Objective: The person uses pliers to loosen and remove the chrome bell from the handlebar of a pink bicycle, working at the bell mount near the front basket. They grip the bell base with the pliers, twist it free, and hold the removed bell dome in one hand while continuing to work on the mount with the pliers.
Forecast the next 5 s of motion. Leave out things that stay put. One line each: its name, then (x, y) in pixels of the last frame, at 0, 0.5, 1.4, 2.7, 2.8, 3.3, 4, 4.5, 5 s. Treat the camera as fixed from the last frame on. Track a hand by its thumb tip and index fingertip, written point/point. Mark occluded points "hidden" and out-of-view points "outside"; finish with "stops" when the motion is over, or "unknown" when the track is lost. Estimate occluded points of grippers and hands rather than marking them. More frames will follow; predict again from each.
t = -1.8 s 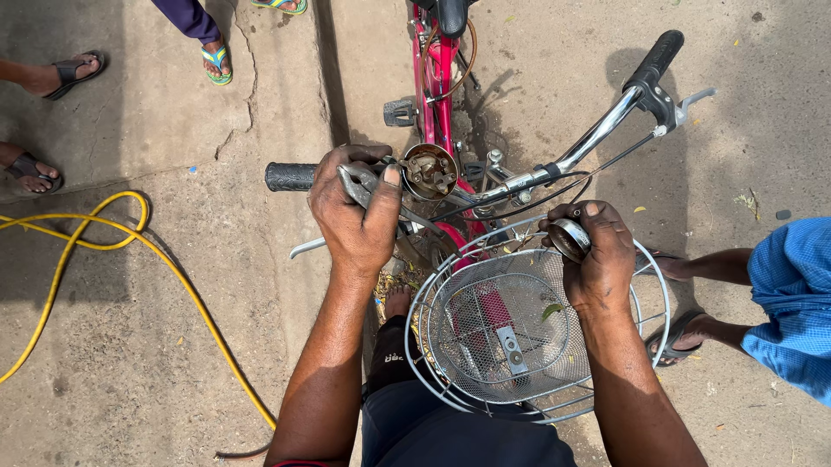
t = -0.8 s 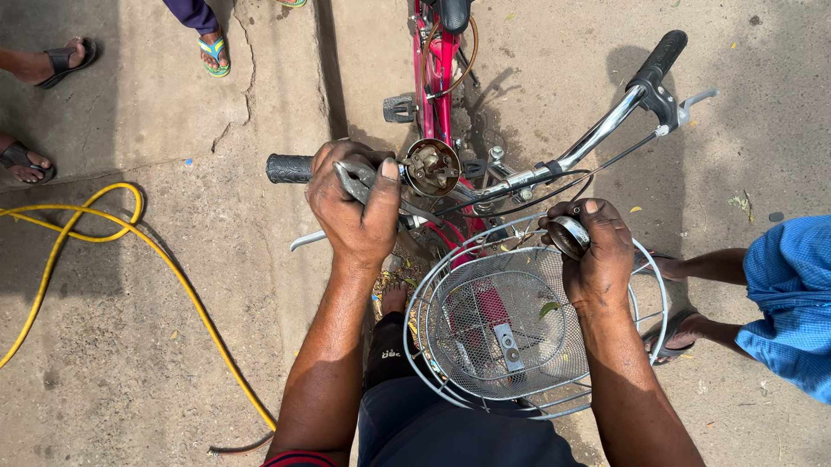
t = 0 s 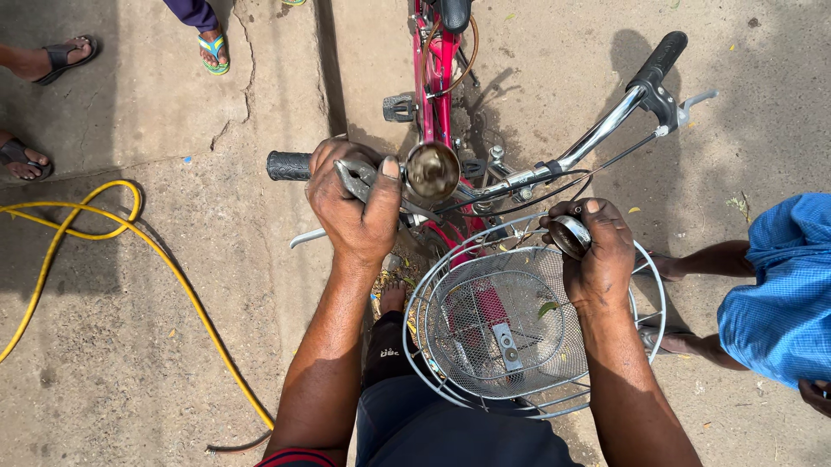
metal pliers: (360, 182) (378, 180) (389, 139) (377, 171) (377, 170) (341, 185) (360, 173) (365, 177) (341, 197)
chrome bell dome: (569, 236) (574, 235) (524, 147) hidden hidden (483, 146) stops
open bell base with lever: (431, 170) (437, 182) (451, 154) (435, 156) (433, 156) stops
left hand: (395, 163)/(378, 172) (410, 169)/(394, 171) (415, 135)/(414, 135) (405, 164)/(393, 153) (407, 163)/(391, 159) (370, 162)/(363, 175) (393, 161)/(371, 167) (397, 168)/(384, 155) (374, 168)/(360, 181)
right hand: (594, 202)/(578, 208) (597, 203)/(582, 205) (498, 138)/(501, 130) (459, 133)/(460, 150) (459, 133)/(462, 149) (451, 136)/(455, 145) stops

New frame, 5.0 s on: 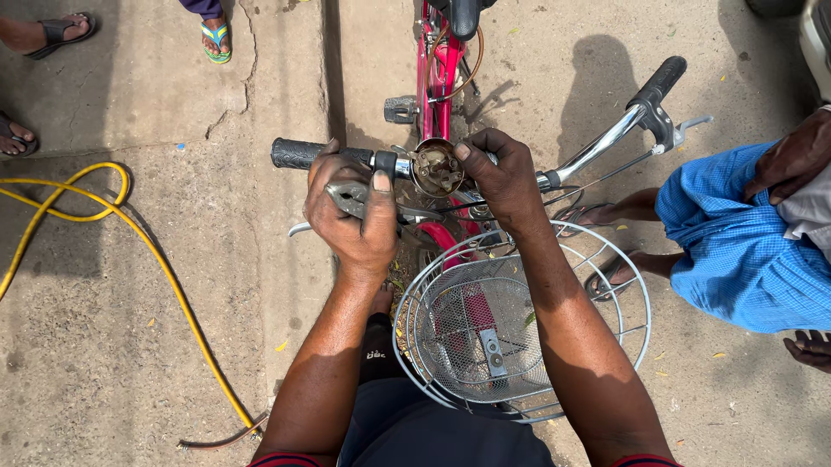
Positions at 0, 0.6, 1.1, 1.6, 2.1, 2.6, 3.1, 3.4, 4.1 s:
metal pliers: (351, 198) (367, 189) (377, 183) (381, 185) (380, 180) (355, 194) (358, 188) (368, 187) (371, 192)
chrome bell dome: (490, 160) (490, 166) hidden hidden hidden (470, 176) stops
left hand: (387, 172)/(370, 184) (403, 172)/(383, 179) (408, 181)/(397, 157) (411, 182)/(396, 178) (411, 178)/(398, 158) (391, 172)/(374, 183) (388, 175)/(383, 155) (401, 181)/(389, 155) (408, 187)/(390, 181)
right hand: (459, 148)/(461, 155) (460, 160)/(464, 160) (452, 145)/(454, 159) (438, 137)/(440, 156) (463, 129)/(441, 150) (479, 131)/(459, 156) (473, 137)/(456, 157) stops

